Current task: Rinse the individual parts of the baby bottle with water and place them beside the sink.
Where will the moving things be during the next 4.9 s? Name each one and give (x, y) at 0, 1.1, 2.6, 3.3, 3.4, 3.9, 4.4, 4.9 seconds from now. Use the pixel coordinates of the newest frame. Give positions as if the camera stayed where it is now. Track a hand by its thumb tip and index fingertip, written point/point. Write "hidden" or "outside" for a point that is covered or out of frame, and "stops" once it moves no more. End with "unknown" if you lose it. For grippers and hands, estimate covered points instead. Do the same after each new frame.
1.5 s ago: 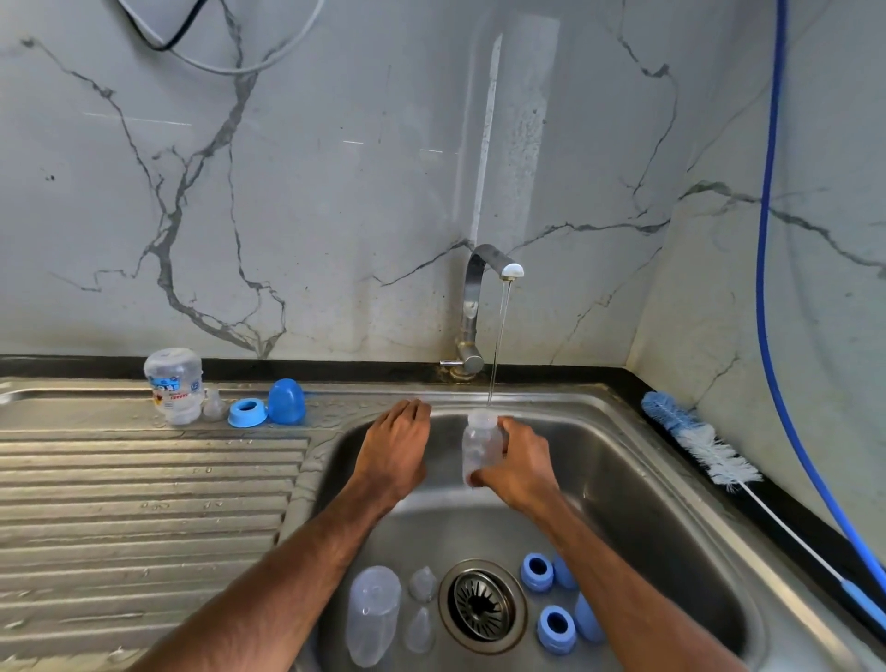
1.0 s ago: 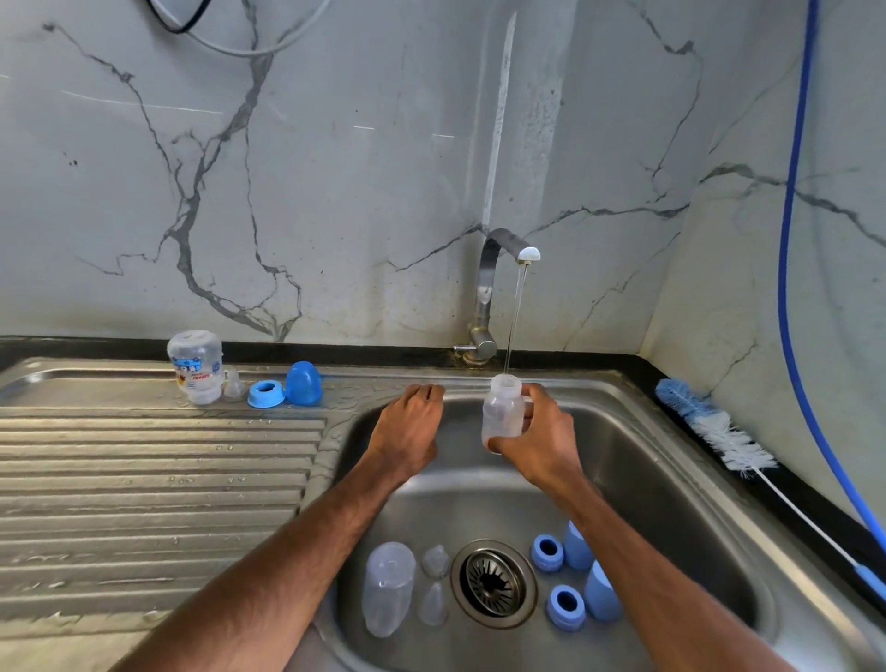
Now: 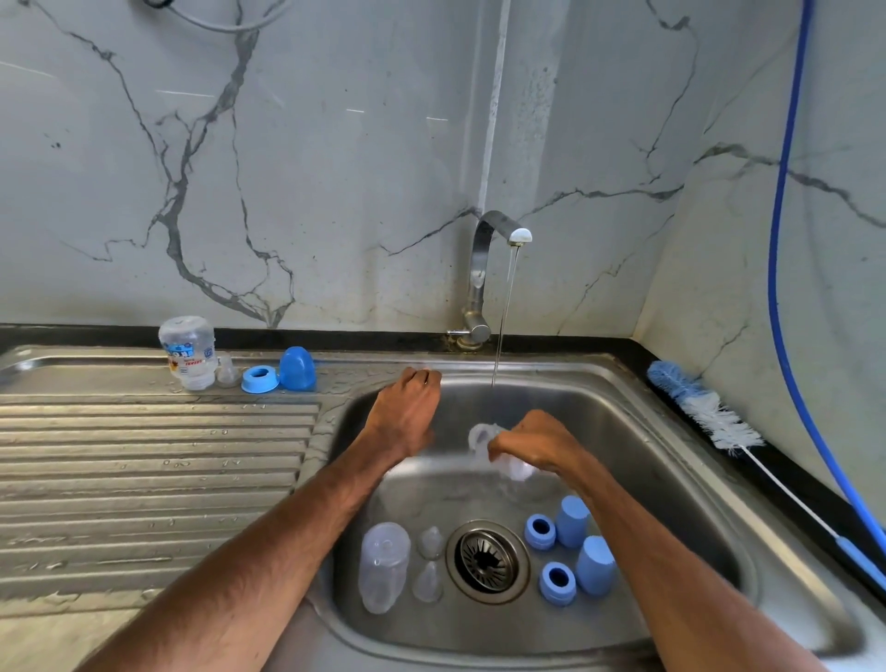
clear baby bottle: (501, 452) (490, 411) (492, 431) (492, 395) (488, 417) (488, 409) (486, 429) (498, 418)
left hand: (424, 420)/(432, 371) (431, 421)/(442, 365) (427, 417)/(442, 370) (437, 414)/(441, 372) (438, 416)/(442, 374) (438, 420)/(439, 380) (439, 423)/(445, 393) (516, 376)/(508, 398)
right hand: (491, 452)/(511, 458) (470, 433)/(498, 385) (488, 414)/(468, 460) (477, 414)/(496, 368) (474, 428)/(491, 382) (476, 424)/(488, 377) (483, 407)/(466, 457) (494, 397)/(491, 413)

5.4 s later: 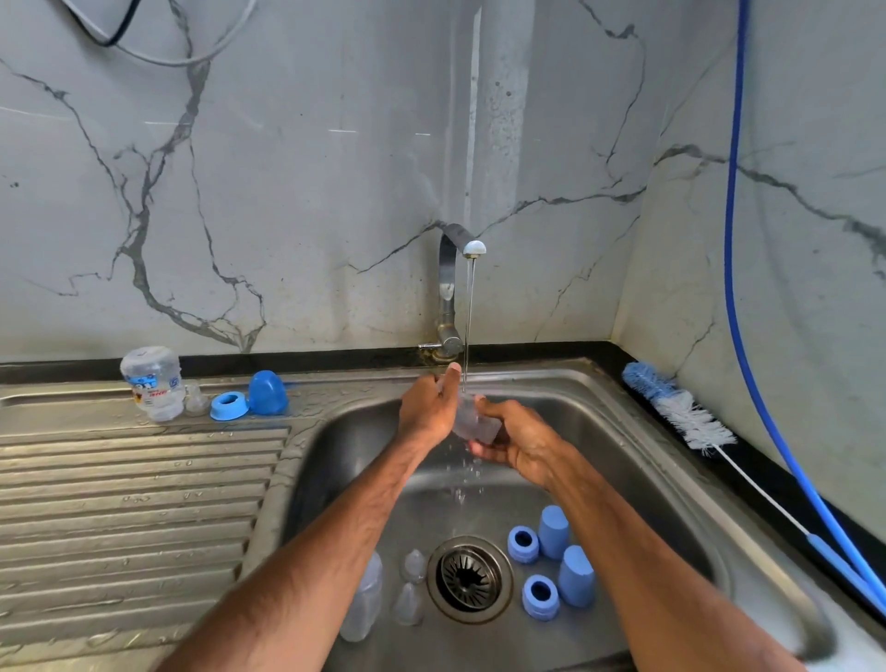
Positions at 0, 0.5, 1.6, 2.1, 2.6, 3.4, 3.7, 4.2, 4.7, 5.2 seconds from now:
clear baby bottle: (475, 420) (463, 411) (457, 398) (466, 379) (459, 392) (453, 405) (453, 402) (464, 408) (463, 431) (476, 407)
left hand: (458, 362)/(458, 396) (479, 372)/(461, 368) (453, 379)/(451, 364) (461, 376)/(442, 372) (485, 381)/(452, 351) (458, 397)/(446, 388) (425, 366)/(439, 412) (469, 410)/(449, 394) (429, 441)/(429, 425) (430, 390)/(421, 360)
right hand: (473, 402)/(468, 418) (473, 390)/(450, 419) (481, 385)/(464, 430) (492, 377)/(468, 415) (472, 400)/(451, 413) (478, 384)/(472, 391) (456, 401)/(456, 386) (463, 389)/(467, 395) (445, 425)/(463, 386) (479, 390)/(446, 421)

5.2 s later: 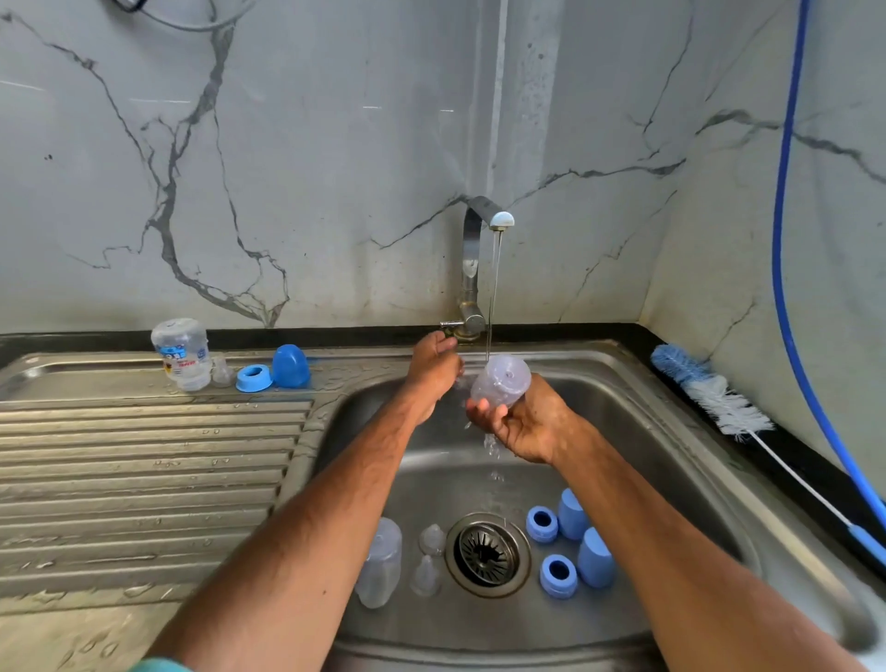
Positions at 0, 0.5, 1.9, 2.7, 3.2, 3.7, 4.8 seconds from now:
clear baby bottle: (498, 385) (497, 380) (435, 369) (382, 376) (185, 363) (150, 379) (148, 385)
chrome tap lever: (451, 324) (469, 303) stops
left hand: (451, 367)/(442, 338) (459, 348)/(460, 297) (441, 422)/(420, 354) (397, 418)/(370, 369) (209, 387)/(160, 365) (178, 402)/(116, 390) (397, 437)/(407, 430)
right hand: (501, 368)/(468, 399) (502, 371)/(473, 398) (416, 369)/(434, 353) (363, 383)/(380, 367) (264, 397)/(275, 387) (295, 418)/(294, 410) (430, 539)/(423, 526)

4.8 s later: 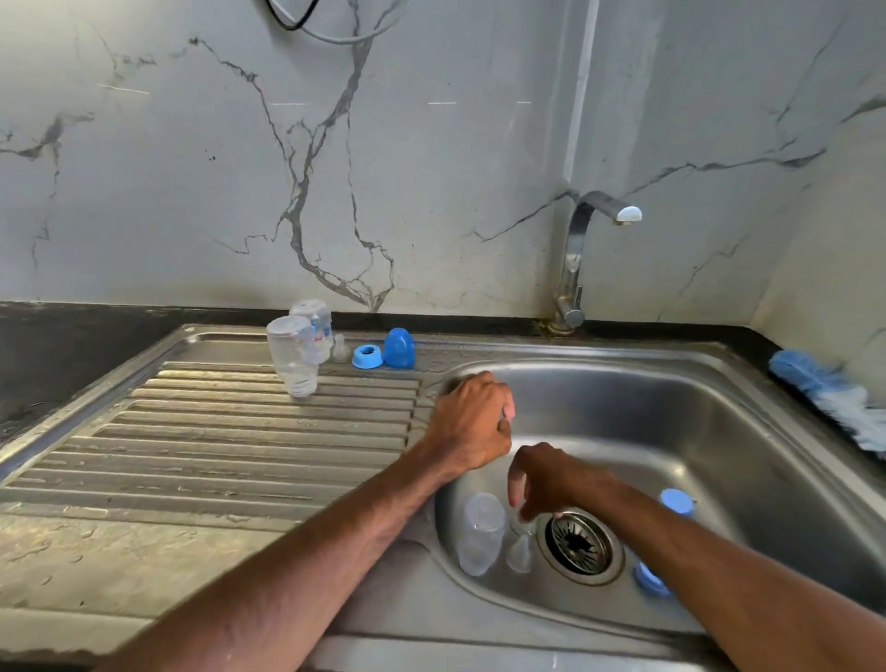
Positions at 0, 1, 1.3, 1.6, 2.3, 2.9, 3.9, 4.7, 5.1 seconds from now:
clear silicone nipple: (522, 522) (594, 384) (585, 390) (588, 390) (591, 376) (578, 387) (598, 390) (580, 385) (585, 377)
chrome tap lever: (576, 299) (575, 286) (568, 302) (558, 305) (552, 315) stops
left hand: (503, 420)/(512, 414) (565, 318)/(584, 296) (546, 327)/(567, 293) (525, 356)/(561, 297) (556, 418)/(557, 390) (577, 385)/(580, 372) (601, 384)/(608, 383) (594, 404)/(573, 394) (588, 401)/(579, 391)
right hand: (527, 519)/(519, 507) (589, 388)/(588, 374) (573, 395)/(581, 381) (577, 402)/(584, 382) (582, 386)/(586, 369) (578, 372)/(576, 397) (599, 397)/(586, 395) (575, 389)/(584, 375) (576, 388)/(584, 365)

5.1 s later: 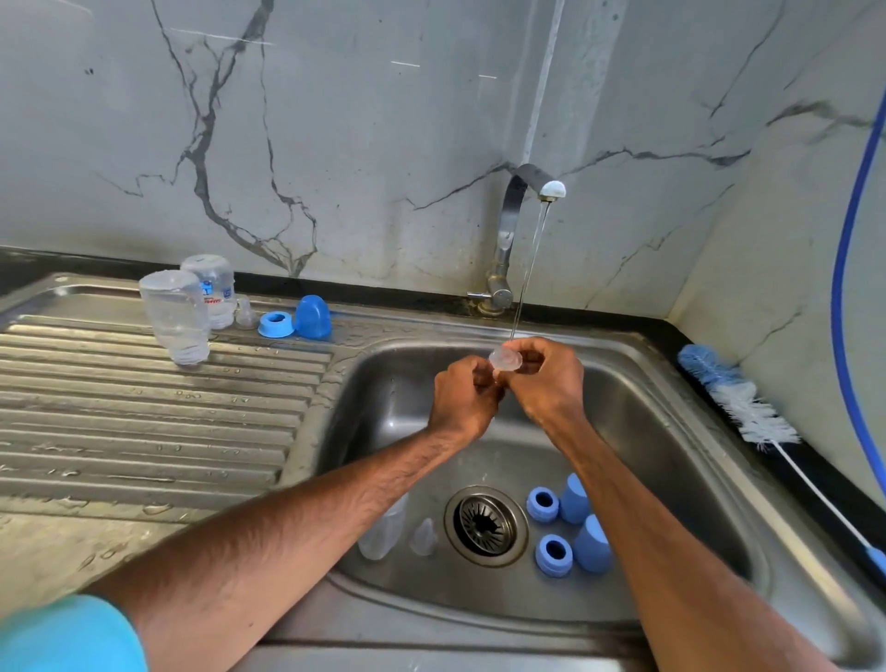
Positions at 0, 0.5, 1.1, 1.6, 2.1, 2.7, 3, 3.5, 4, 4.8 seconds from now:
clear silicone nipple: (505, 360) (507, 362) (501, 367) (507, 350) (509, 351) (493, 358) (453, 366) (372, 329) hidden hidden
chrome tap lever: (478, 295) (478, 295) (478, 295) (478, 295) (493, 281) (503, 279) stops
left hand: (505, 384)/(498, 374) (504, 372)/(504, 345) (489, 378)/(502, 353) (484, 340)/(474, 306) (476, 317)/(487, 283) (473, 352)/(497, 330) (457, 381)/(456, 345) (342, 376)/(338, 330) (203, 305)/(225, 286) (268, 345)/(289, 331)
right hand: (494, 371)/(504, 348) (518, 342)/(510, 365) (510, 360)/(510, 365) (506, 364)/(508, 345) (503, 359)/(507, 346) (501, 346)/(489, 377) (459, 359)/(440, 392) (364, 330)/(367, 332) (253, 350)/(244, 354) (356, 348)/(354, 336)

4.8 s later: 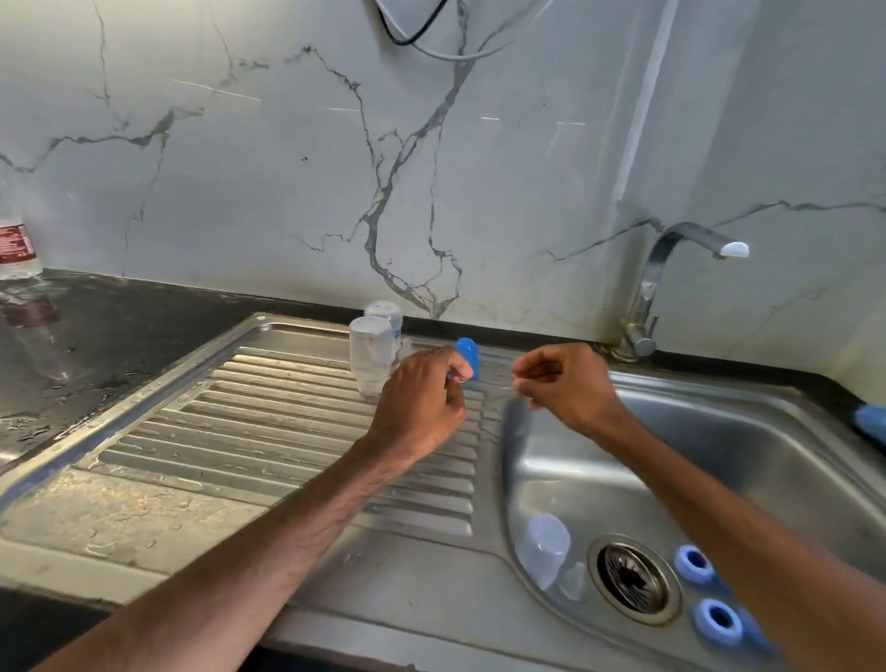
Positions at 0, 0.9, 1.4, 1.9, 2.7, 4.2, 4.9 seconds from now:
light blue screw ring: (695, 564) (676, 551) (668, 403) (667, 399) (655, 392) (660, 394) (643, 395)
chrome tap lever: (651, 328) (651, 328) (652, 315) (629, 341) (632, 342) (638, 344) (664, 327)
left hand: (450, 383)/(467, 371) (642, 458)/(658, 449) (630, 351)/(654, 327) (628, 409)/(636, 348) (657, 393)/(673, 394) (616, 366)/(630, 363) (628, 363)/(639, 335)
right hand: (519, 389)/(518, 378) (670, 549)/(657, 524) (665, 391)/(667, 399) (654, 396)/(659, 394) (670, 381)/(658, 399) (649, 406)/(656, 388) (662, 386)/(642, 395)

